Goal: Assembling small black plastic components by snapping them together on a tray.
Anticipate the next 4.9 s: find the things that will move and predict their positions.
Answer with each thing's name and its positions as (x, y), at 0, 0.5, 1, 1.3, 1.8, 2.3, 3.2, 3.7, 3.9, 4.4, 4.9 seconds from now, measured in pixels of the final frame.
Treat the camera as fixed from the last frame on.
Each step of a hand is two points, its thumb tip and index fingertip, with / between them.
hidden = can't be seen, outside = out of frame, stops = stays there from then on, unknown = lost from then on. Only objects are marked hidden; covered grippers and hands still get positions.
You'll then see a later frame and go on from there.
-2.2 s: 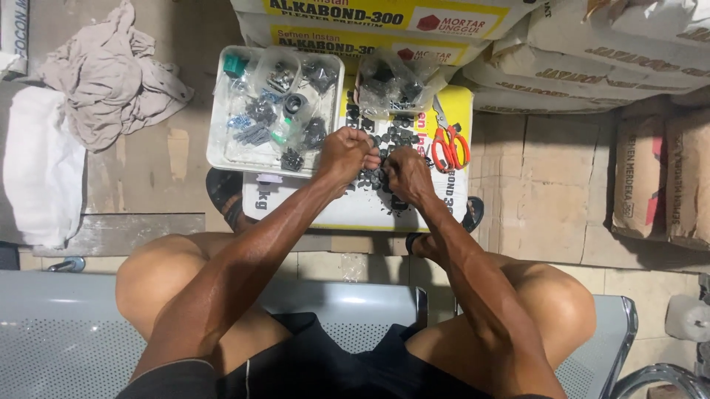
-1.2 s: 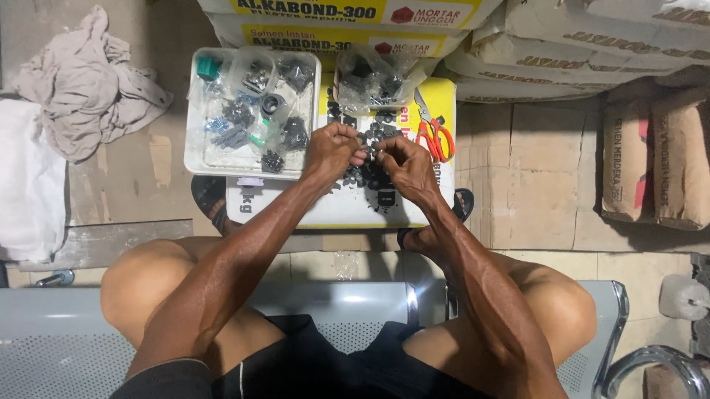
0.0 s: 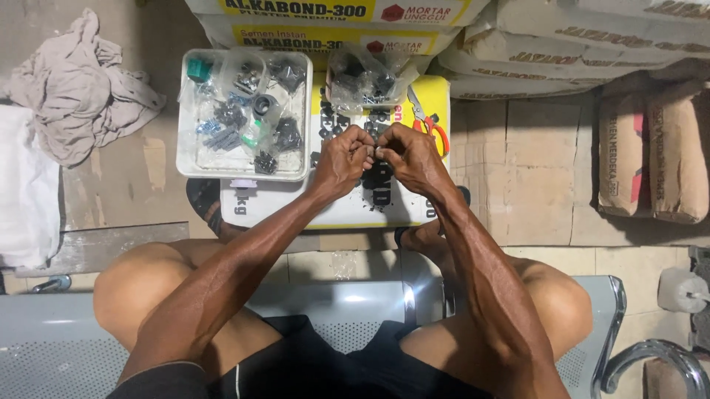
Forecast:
small black plastic clip: hidden hidden hidden hidden hidden hidden (357, 138) (359, 138) (361, 135) (372, 128) hidden
left hand: (364, 147)/(373, 145) (357, 138)/(361, 138) (343, 134)/(348, 136) (344, 135)/(348, 137) (362, 185)/(369, 183) (370, 176)/(370, 181) (354, 143)/(352, 139) (353, 142)/(354, 138) (353, 142)/(358, 139) (368, 136)/(374, 131) (360, 145)/(367, 141)
right hand: (382, 152)/(378, 143) (396, 158)/(396, 151) (363, 157)/(361, 158) (363, 162)/(361, 162) (377, 159)/(378, 157) (385, 147)/(383, 139) (372, 158)/(366, 148) (374, 156)/(368, 147) (376, 154)/(368, 146) (381, 146)/(380, 125) (391, 155)/(394, 150)

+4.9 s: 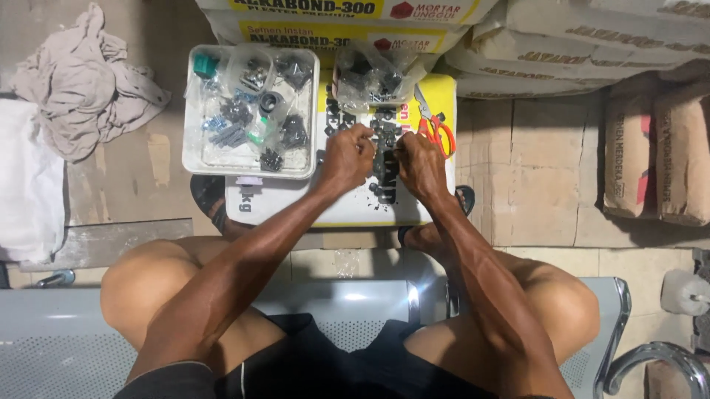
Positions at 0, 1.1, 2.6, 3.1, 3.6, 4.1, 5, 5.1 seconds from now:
small black plastic clip: hidden hidden (351, 124) (360, 130) (386, 128) hidden hidden hidden
left hand: (367, 144)/(374, 140) (358, 144)/(360, 149) (346, 125)/(346, 120) (351, 128)/(353, 123) (378, 130)/(385, 128) (355, 143)/(356, 143) (356, 177)/(359, 179) (358, 181)/(363, 180)
right hand: (398, 155)/(401, 150) (382, 152)/(377, 150) (373, 146)/(368, 135) (374, 145)/(368, 136) (388, 135)/(387, 123) (405, 159)/(403, 155) (374, 166)/(375, 163) (382, 155)/(381, 151)

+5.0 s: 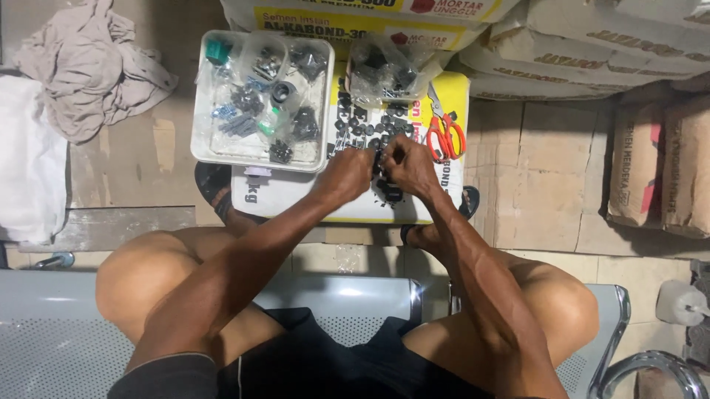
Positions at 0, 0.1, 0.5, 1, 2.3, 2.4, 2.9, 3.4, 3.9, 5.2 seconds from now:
left hand: (366, 172)/(368, 175) (368, 177)/(373, 176) (363, 176)/(366, 176) (372, 150)/(375, 152) (395, 135)/(405, 132) (388, 136)/(400, 136) (376, 123)/(384, 123) (368, 129)/(374, 123) (358, 121)/(363, 119) (370, 115)/(373, 111)
right hand: (384, 163)/(385, 159) (394, 151)/(393, 147) (396, 142)/(388, 133) (411, 145)/(412, 124) (412, 135)/(411, 129) (413, 135)/(411, 131) (386, 162)/(387, 159) (383, 152)/(383, 154) (371, 151)/(369, 148) (391, 144)/(389, 136)

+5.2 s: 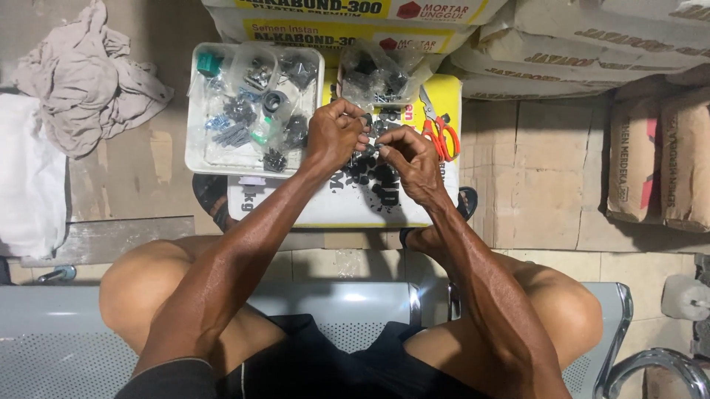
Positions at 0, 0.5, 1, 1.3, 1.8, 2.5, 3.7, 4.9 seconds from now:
small black plastic clip: (365, 121) (368, 126) (386, 129) (377, 133) hidden hidden hidden hidden
left hand: (360, 121)/(363, 117) (362, 127)/(368, 122) (377, 133)/(388, 129) (364, 138)/(379, 134) (354, 130)/(358, 134) (357, 140)/(359, 145) (353, 128)/(353, 115) (366, 128)/(377, 126)
right hand: (381, 149)/(379, 141) (380, 146)/(377, 140) (390, 135)/(391, 116) (384, 136)/(381, 126) (391, 147)/(391, 143) (369, 167)/(364, 163) (383, 147)/(378, 133) (381, 132)/(377, 119)

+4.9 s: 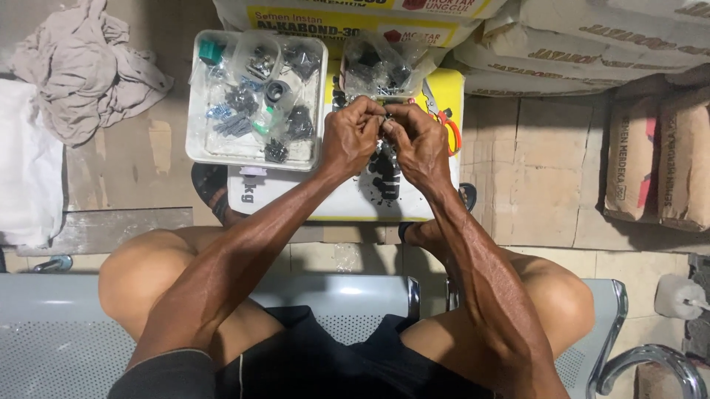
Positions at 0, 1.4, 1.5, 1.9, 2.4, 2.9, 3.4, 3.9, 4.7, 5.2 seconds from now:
left hand: (371, 119)/(382, 117) (357, 147)/(357, 153) (362, 163)/(358, 167) (380, 188)/(378, 191) (371, 131)/(375, 129) (366, 114)/(367, 110) (373, 124)/(380, 119) (371, 115)/(379, 109) (357, 96)/(365, 94) (362, 129)/(368, 135)
right hand: (386, 122)/(383, 109) (378, 143)/(380, 141) (389, 138)/(390, 135) (405, 133)/(402, 131) (412, 130)/(406, 130) (389, 136)/(384, 136) (392, 137)/(387, 136) (374, 129)/(378, 107) (343, 157)/(346, 153) (387, 121)/(386, 121)

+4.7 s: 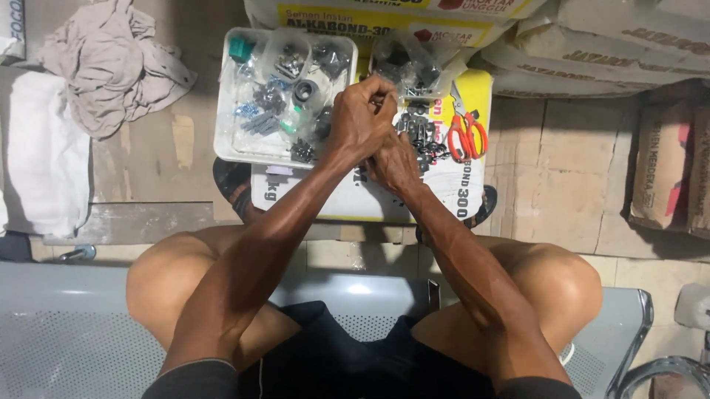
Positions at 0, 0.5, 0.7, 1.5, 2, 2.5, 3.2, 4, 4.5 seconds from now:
small black plastic clip: hidden hidden hidden (410, 143) (402, 118) (403, 128) (399, 134) hidden hidden
left hand: (389, 98)/(397, 97) (392, 132)/(398, 137) (391, 167)/(392, 164) (406, 148)/(414, 142) (395, 125)/(396, 111) (392, 132)/(396, 125) (389, 140)/(399, 137) (463, 298)/(487, 314) (498, 221)/(486, 233)
right hand: (367, 157)/(371, 153) (417, 123)/(417, 124) (427, 134)/(433, 129) (436, 142)/(431, 125) (431, 142)/(419, 129) (420, 145)/(411, 133) (404, 136)/(404, 133) (372, 163)/(353, 144) (379, 168)/(372, 154)

